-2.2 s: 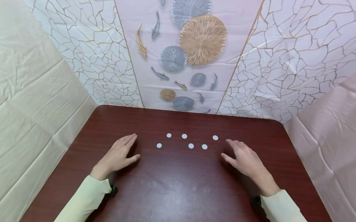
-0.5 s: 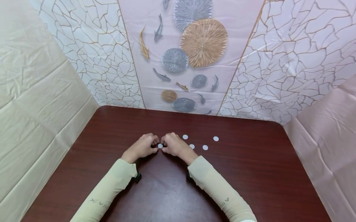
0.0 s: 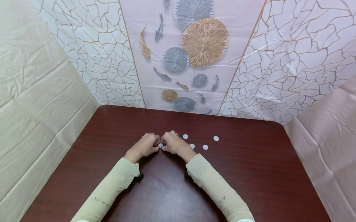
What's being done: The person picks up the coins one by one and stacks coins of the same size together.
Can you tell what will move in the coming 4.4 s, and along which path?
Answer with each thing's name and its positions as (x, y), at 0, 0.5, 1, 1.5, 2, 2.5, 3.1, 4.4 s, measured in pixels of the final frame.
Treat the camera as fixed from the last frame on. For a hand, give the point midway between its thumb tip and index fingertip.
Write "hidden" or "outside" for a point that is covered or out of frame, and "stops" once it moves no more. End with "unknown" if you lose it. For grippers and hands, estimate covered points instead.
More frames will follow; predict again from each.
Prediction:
small silver coin: (161, 146) (160, 145) (160, 148) (161, 155) (161, 159) stops
left hand: (163, 146) (163, 146) (162, 149) (163, 156) stops
right hand: (166, 147) (166, 147) (167, 150) (167, 156) (167, 159) (174, 142) (173, 135) (174, 136)

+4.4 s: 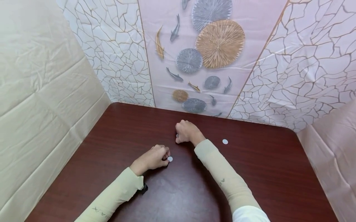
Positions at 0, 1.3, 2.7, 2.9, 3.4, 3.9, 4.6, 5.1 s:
small silver coin: (177, 136) (179, 147) (172, 159) stops
right hand: (183, 137) (183, 147) (177, 160) stops

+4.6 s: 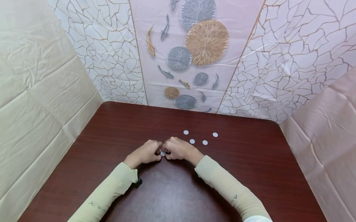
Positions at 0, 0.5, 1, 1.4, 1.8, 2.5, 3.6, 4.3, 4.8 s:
silver coin: (192, 141) (192, 141) (192, 141) (192, 141) (192, 141) (192, 141) (192, 140) (200, 149) (204, 157)
right hand: (170, 154) (170, 153) (170, 153) (179, 146) (192, 142) (196, 140) (197, 142) (204, 148) (208, 156)

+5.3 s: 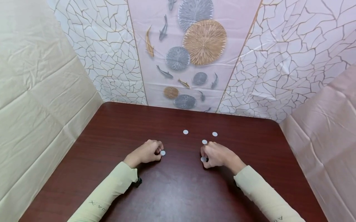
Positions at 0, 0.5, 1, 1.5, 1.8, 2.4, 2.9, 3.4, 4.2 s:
left hand: (165, 152) (165, 152) (167, 145) (175, 133) (181, 131) (186, 131) (189, 132) stops

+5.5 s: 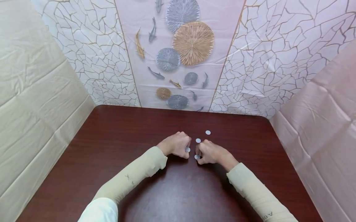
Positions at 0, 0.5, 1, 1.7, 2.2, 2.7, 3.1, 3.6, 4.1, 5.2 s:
silver coin: (188, 150) (193, 156) (194, 157) stops
left hand: (190, 150) (195, 156) (196, 158) (197, 157) (197, 156) (197, 156) (197, 156) (193, 147) (197, 140) (201, 140)

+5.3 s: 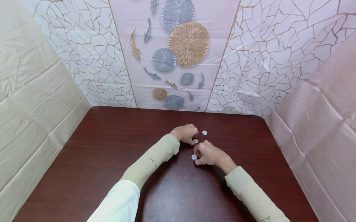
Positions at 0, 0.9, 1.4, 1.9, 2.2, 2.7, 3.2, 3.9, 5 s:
silver coin: (195, 141) (196, 141) (190, 137) (179, 143) (176, 150) (175, 154) stops
left hand: (198, 140) (199, 142) (192, 138) (181, 143) (178, 150) (177, 154) stops
right hand: (199, 158) (199, 158) (199, 158) (198, 158) (198, 158) (198, 158) (198, 158) (198, 158) (208, 134)

